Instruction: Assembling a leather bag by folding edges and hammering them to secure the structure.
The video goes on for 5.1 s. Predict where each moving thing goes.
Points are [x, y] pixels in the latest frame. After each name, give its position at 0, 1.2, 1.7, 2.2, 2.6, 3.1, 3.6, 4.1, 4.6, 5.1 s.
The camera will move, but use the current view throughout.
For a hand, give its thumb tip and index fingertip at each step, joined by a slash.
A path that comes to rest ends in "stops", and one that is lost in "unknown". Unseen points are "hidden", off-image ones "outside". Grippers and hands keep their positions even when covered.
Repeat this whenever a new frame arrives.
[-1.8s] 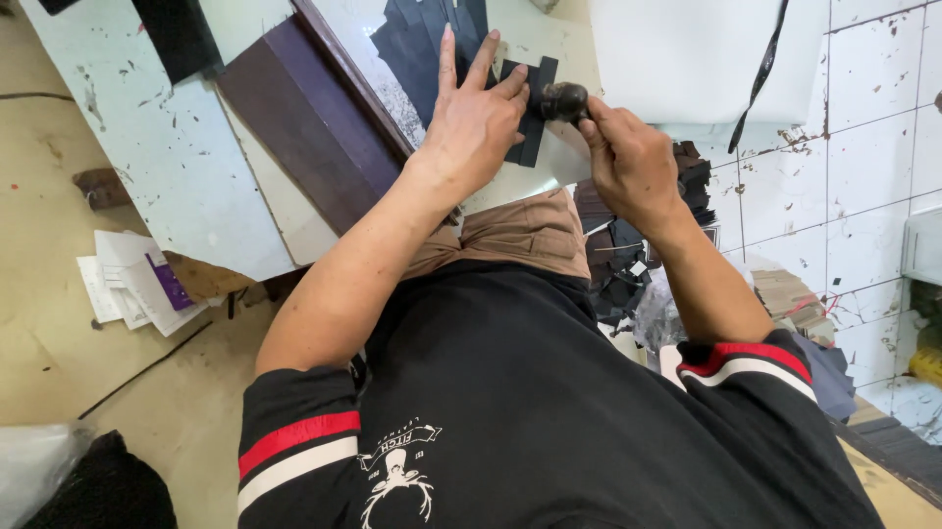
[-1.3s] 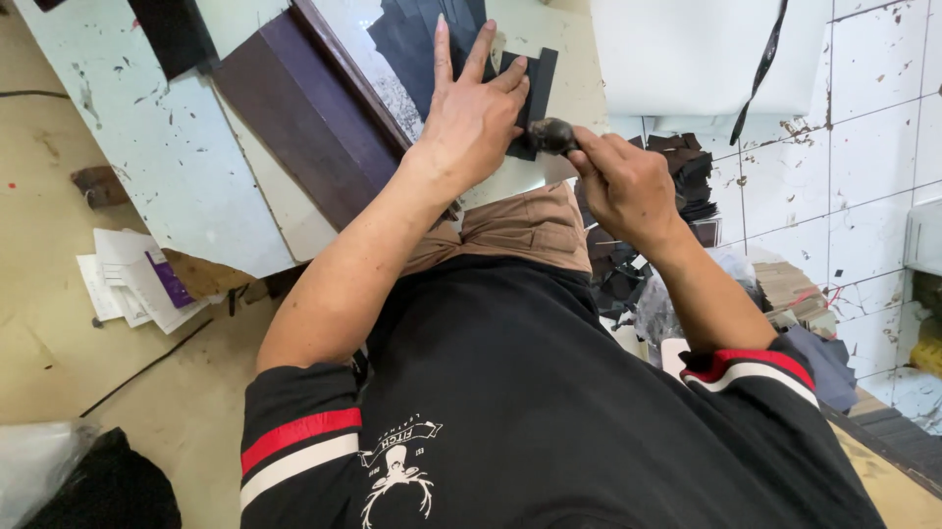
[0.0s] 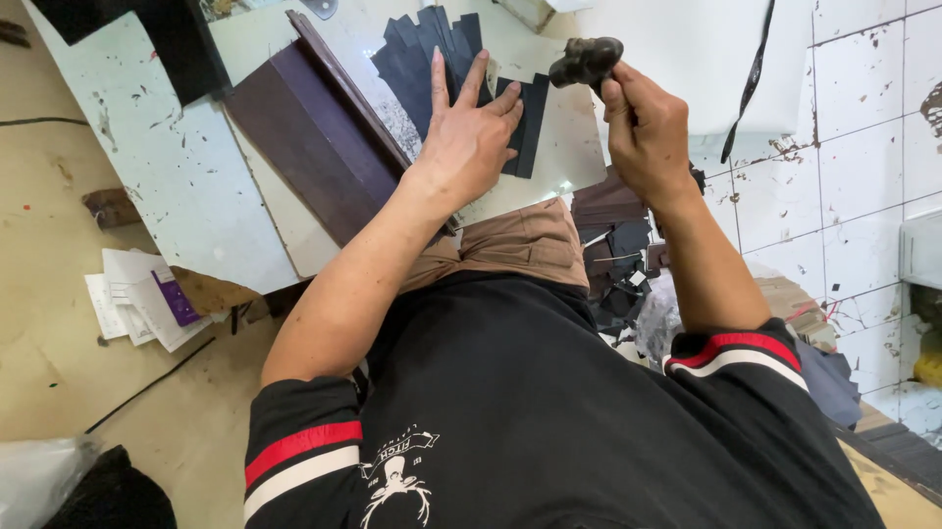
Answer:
ball-peen hammer: [603, 76] [554, 167] [572, 95] [574, 99] [583, 84] stops
dark brown hinged folding board: [321, 135] [321, 135] [321, 135] [321, 135] [344, 161] [353, 156] [343, 137] [351, 147] stops
black leather piece: [521, 125] [519, 114] [452, 68] [452, 68] hidden hidden hidden hidden hidden hidden
black leather piece: [188, 51] [188, 51] [188, 51] [188, 51] [185, 33] [189, 51] [342, 182] [349, 176] stops
left hand: [508, 150]/[516, 98] [495, 84]/[501, 73] [409, 38]/outside [201, 39]/[149, 53] [216, 59]/[192, 46] [239, 72]/[230, 52] [392, 198]/[385, 183] [384, 161]/[356, 120] [404, 171]/[365, 124] [410, 176]/[363, 122]
right hand: [605, 83]/[595, 65] [563, 180]/[550, 160] [549, 107]/[551, 74] [535, 102]/[545, 71] [398, 173]/[396, 112] [418, 169]/[404, 110] [429, 155]/[407, 99] [406, 189]/[422, 102] [418, 179]/[414, 103] [420, 174]/[415, 103]

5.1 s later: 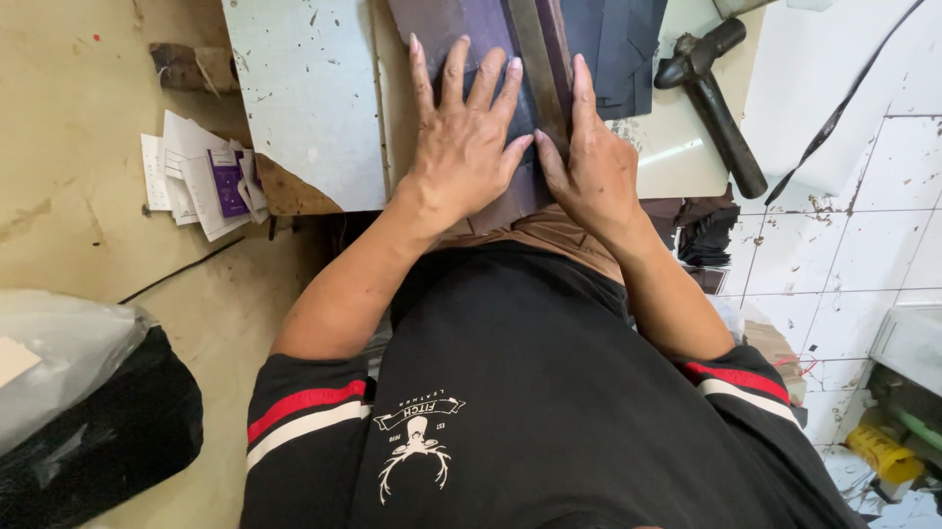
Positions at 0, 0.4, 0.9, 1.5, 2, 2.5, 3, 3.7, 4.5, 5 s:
ball-peen hammer: [714, 107] [714, 107] [714, 107] [714, 107] [714, 107] [714, 107] [714, 107] [714, 107] [714, 116] [701, 128]
dark brown hinged folding board: [486, 88] [486, 88] [483, 87] [497, 72] [498, 65] [491, 77] [495, 94] [472, 66] stops
black leather piece: [497, 118] [501, 109] [492, 120] [502, 124] [501, 123] [500, 123] [505, 119] [621, 156] [655, 120] [644, 122]
left hand: [533, 135]/[510, 61] [525, 152]/[510, 86] [526, 156]/[508, 95] [515, 154]/[518, 105] [520, 146]/[519, 109] [474, 97]/[495, 42] [481, 72]/[471, 76] [617, 96]/[623, 74] [648, 93]/[685, 40] [633, 102]/[677, 38]
right hand: [543, 137]/[586, 61] [547, 155]/[579, 72] [552, 182]/[545, 94] [499, 176]/[542, 164] [510, 204]/[508, 17] [505, 194]/[509, 53] [578, 178]/[596, 83] [678, 109]/[713, 72] [717, 133]/[736, 96] [714, 146]/[725, 112]

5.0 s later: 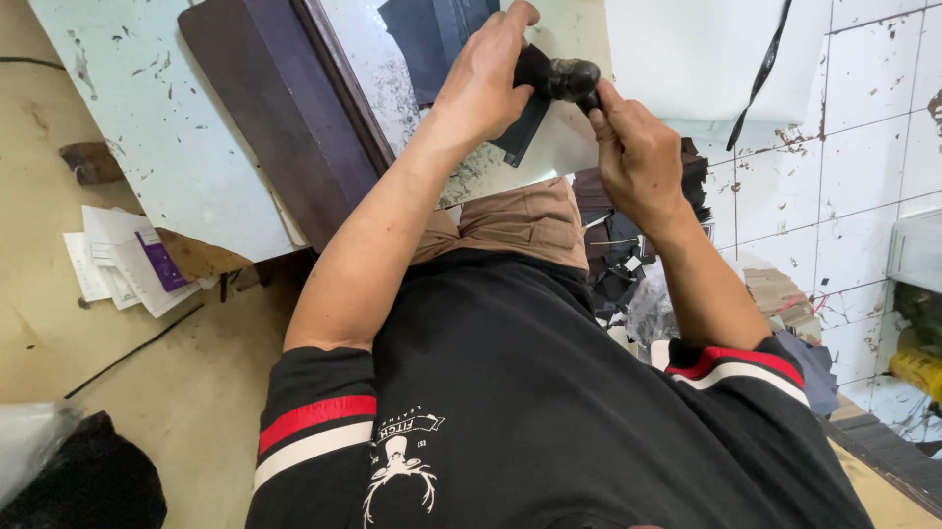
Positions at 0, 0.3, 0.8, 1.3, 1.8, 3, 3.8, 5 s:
ball-peen hammer: [589, 97] [577, 112] [559, 149] [558, 155] [582, 114] [601, 86] [621, 94] [605, 75]
dark brown hinged folding board: [290, 110] [290, 110] [290, 110] [290, 110] [290, 110] [290, 110] [290, 110] [359, 144]
black leather piece: [524, 109] [524, 104] [530, 96] [532, 98] [528, 109] [454, 79] [471, 60] hidden
left hand: [519, 88]/[532, 18] [520, 89]/[533, 11] [528, 87]/[538, 8] [531, 90]/[539, 10] [520, 96]/[537, 20] [419, 76]/[452, 59] outside [185, 16]/[164, 12]
right hand: [599, 113]/[597, 78] [591, 129]/[589, 90] [572, 160]/[561, 125] [570, 166]/[561, 132] [594, 128]/[591, 96] [584, 84]/[594, 47] [572, 89]/[586, 47] [441, 157]/[421, 72]

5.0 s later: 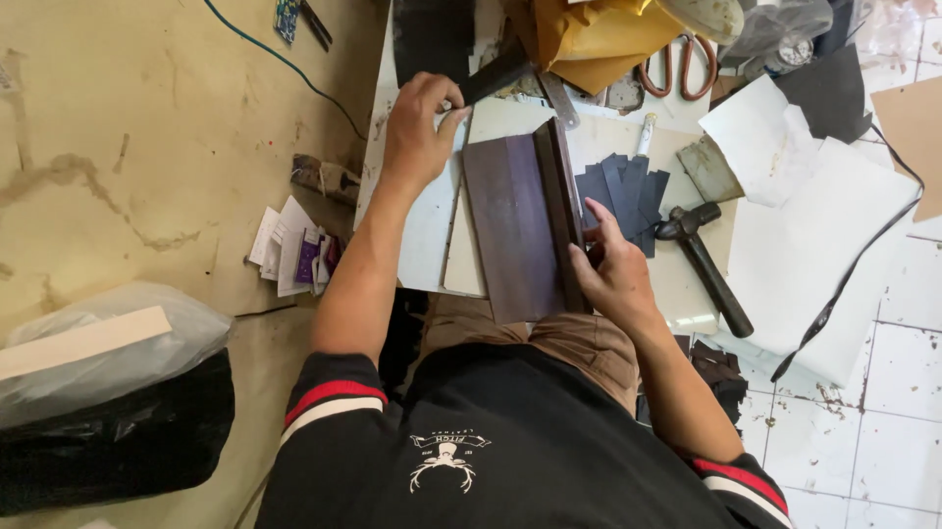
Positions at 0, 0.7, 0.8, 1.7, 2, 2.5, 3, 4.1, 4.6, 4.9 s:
dark brown hinged folding board: [525, 223] [524, 212] [514, 210] [514, 210] [514, 210] [514, 210] [514, 210] [539, 197] [533, 196] [518, 207]
black leather piece: [492, 76] [502, 218] [499, 217] [510, 235] [524, 238] [521, 238] [527, 233] hidden hidden [509, 215]
left hand: [464, 115]/[459, 109] [502, 202]/[489, 186] [499, 201]/[485, 203] [513, 218]/[522, 187] [521, 211]/[528, 190] [517, 204]/[524, 201] [541, 250]/[530, 200] [521, 247]/[536, 214] [518, 239]/[516, 228] [512, 219]/[506, 197]
right hand: [576, 254]/[590, 198] [562, 258]/[570, 217] [554, 258]/[563, 229] [566, 262]/[575, 219] [563, 251]/[582, 207] [544, 257]/[581, 208] [553, 259]/[579, 206] [537, 195]/[543, 107] [503, 260]/[513, 170] [536, 299]/[559, 212]

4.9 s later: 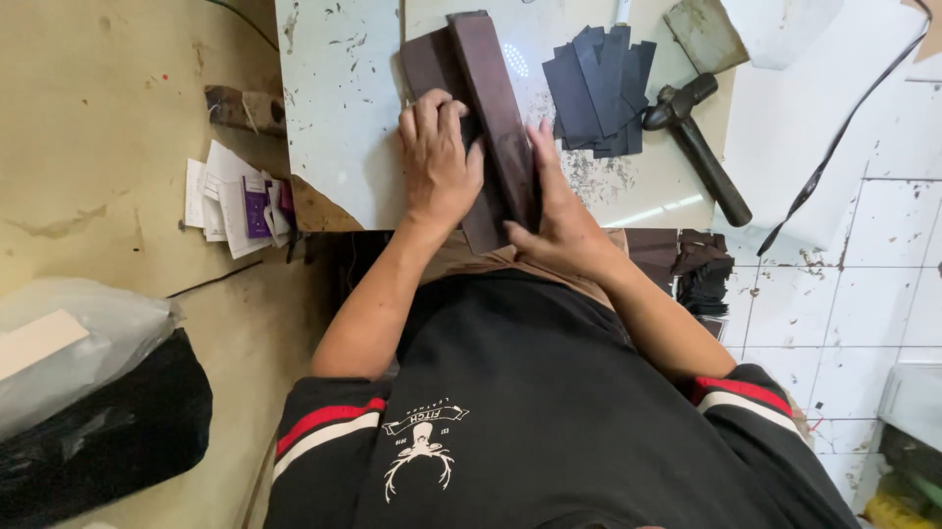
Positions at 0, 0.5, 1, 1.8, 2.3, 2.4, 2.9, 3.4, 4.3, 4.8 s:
ball-peen hammer: [701, 148] [701, 148] [683, 148] [645, 181] [622, 208] [614, 212] [606, 223] [655, 172] [692, 162] [691, 155]
dark brown hinged folding board: [475, 129] [436, 109] stops
black leather piece: [471, 135] [498, 149] [598, 170] [592, 177] [597, 171] [597, 171] [598, 167] [590, 176] [596, 115] [560, 90]
left hand: [475, 139]/[464, 112] [491, 128]/[477, 122] [603, 146]/[614, 125] [604, 150]/[619, 110] [604, 149]/[621, 106] [603, 150]/[621, 102] [603, 148]/[620, 106] [601, 151]/[620, 112] [605, 96]/[619, 95] outside
right hand: [513, 231]/[528, 126] [522, 193]/[537, 117] [669, 148]/[680, 118] [655, 189]/[658, 163] [633, 213]/[630, 191] [621, 215]/[618, 191] [612, 225]/[606, 203] [660, 179]/[659, 159] [661, 147]/[688, 126] [618, 129]/[640, 108]

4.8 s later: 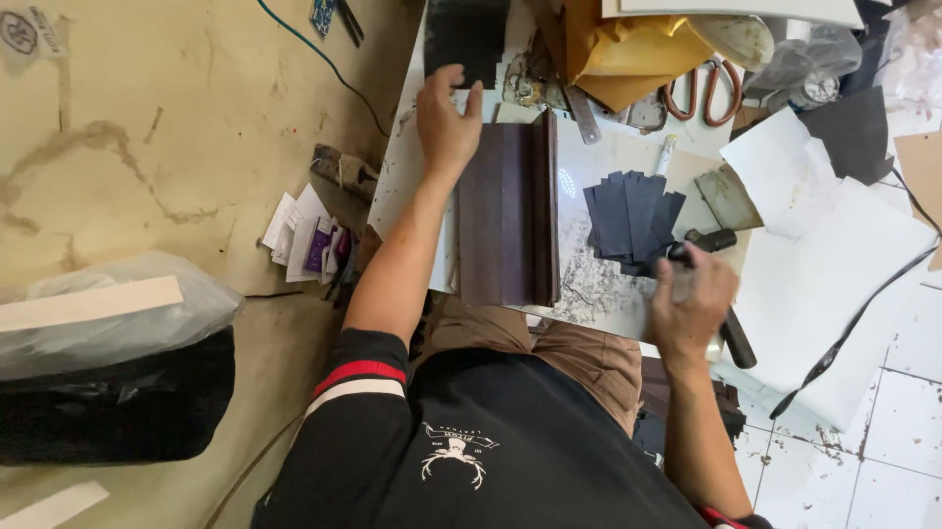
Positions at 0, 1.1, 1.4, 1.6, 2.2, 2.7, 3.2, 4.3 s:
dark brown hinged folding board: [508, 213] [508, 213] [534, 220] [540, 222] [532, 223] [536, 222] [525, 210] [527, 214]
black leather piece: [464, 44] [495, 44] [485, 90] [484, 101] [484, 41] [493, 44] [533, 240] [537, 238]
left hand: [478, 90]/[460, 70] [476, 28]/[466, 14] [449, 57]/[446, 34] [453, 59]/[453, 41] [456, 14]/[453, 4] [462, 17]/[467, 4] [537, 210]/[545, 199] [543, 254]/[543, 204]
right hand: [662, 257]/[682, 245] [562, 258]/[584, 212] [578, 255]/[593, 214] [580, 256]/[596, 216] [578, 260]/[593, 219] [580, 257]/[597, 216] [580, 258]/[591, 212] [562, 263]/[595, 211]

